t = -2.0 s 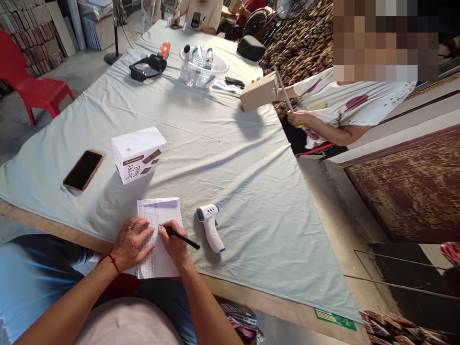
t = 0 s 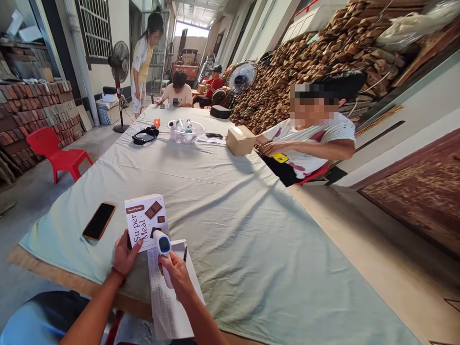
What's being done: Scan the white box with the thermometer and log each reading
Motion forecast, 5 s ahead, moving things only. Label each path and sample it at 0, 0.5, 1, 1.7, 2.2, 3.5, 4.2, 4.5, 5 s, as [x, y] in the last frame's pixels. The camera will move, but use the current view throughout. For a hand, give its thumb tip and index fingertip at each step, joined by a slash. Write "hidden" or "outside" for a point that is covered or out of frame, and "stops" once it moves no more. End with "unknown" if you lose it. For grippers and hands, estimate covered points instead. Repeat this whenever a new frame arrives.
white Super Meal box: [147, 222] [147, 222] [147, 222] [149, 219] [145, 204] [150, 208] stops
white and blue infrared thermometer: [164, 250] [164, 250] [164, 251] [221, 270] [226, 264] [233, 278] stops
black pen: [185, 254] [185, 254] [185, 254] [185, 254] [185, 254] [214, 269] [188, 271] stops
left hand: [141, 240]/[136, 233] [141, 240]/[137, 232] [141, 240]/[136, 232] [145, 237]/[136, 230] [141, 224]/[128, 212] [157, 267]/[156, 250] [165, 280]/[168, 271] stops
right hand: [159, 256]/[162, 265] [158, 254]/[162, 263] [160, 256]/[163, 265] [214, 274]/[205, 266] [226, 273]/[229, 263] [197, 260]/[197, 262] [176, 271]/[177, 273] stops

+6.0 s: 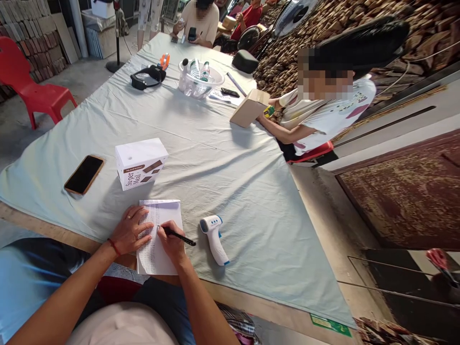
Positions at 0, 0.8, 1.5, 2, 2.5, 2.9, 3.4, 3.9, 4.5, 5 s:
white Super Meal box: [141, 163] [141, 163] [141, 163] [141, 163] [138, 163] [141, 181] [141, 182] [141, 182] [132, 161] [140, 159]
white and blue infrared thermometer: [213, 237] [213, 237] [213, 237] [213, 237] [209, 226] [159, 213] [153, 212] [160, 215] [217, 226] [214, 228]
black pen: [178, 235] [181, 235] [186, 242] [149, 236] stops
left hand: [150, 234]/[152, 227] [149, 234]/[152, 227] [149, 234]/[152, 227] [145, 227]/[144, 225] [135, 179]/[122, 167] [132, 193]/[129, 188] [132, 195]/[128, 189] [133, 197]/[127, 187] [130, 181]/[119, 173] [131, 187]/[118, 175]
right hand: [162, 227]/[162, 231] [164, 227]/[164, 231] [173, 223]/[169, 220] [195, 224]/[196, 212] [202, 229]/[205, 225] [155, 219]/[154, 226] [147, 217]/[149, 222] [154, 220]/[153, 224] [202, 230]/[198, 225] [204, 228]/[210, 219]

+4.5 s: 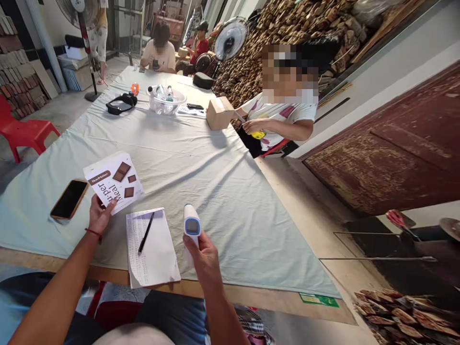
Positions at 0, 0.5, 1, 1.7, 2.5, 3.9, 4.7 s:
white Super Meal box: [114, 182] [122, 179] stops
white and blue infrared thermometer: [192, 227] [198, 231] [197, 238] stops
black pen: [146, 233] [146, 233] [146, 236] [167, 245] stops
left hand: [115, 200]/[105, 194] [118, 206]/[105, 196] [140, 247]/[140, 241] [143, 253]/[146, 246] stops
right hand: [183, 234]/[183, 231] [192, 234]/[196, 224] [160, 226]/[157, 229] [153, 243]/[153, 244] [153, 242]/[153, 246] stops

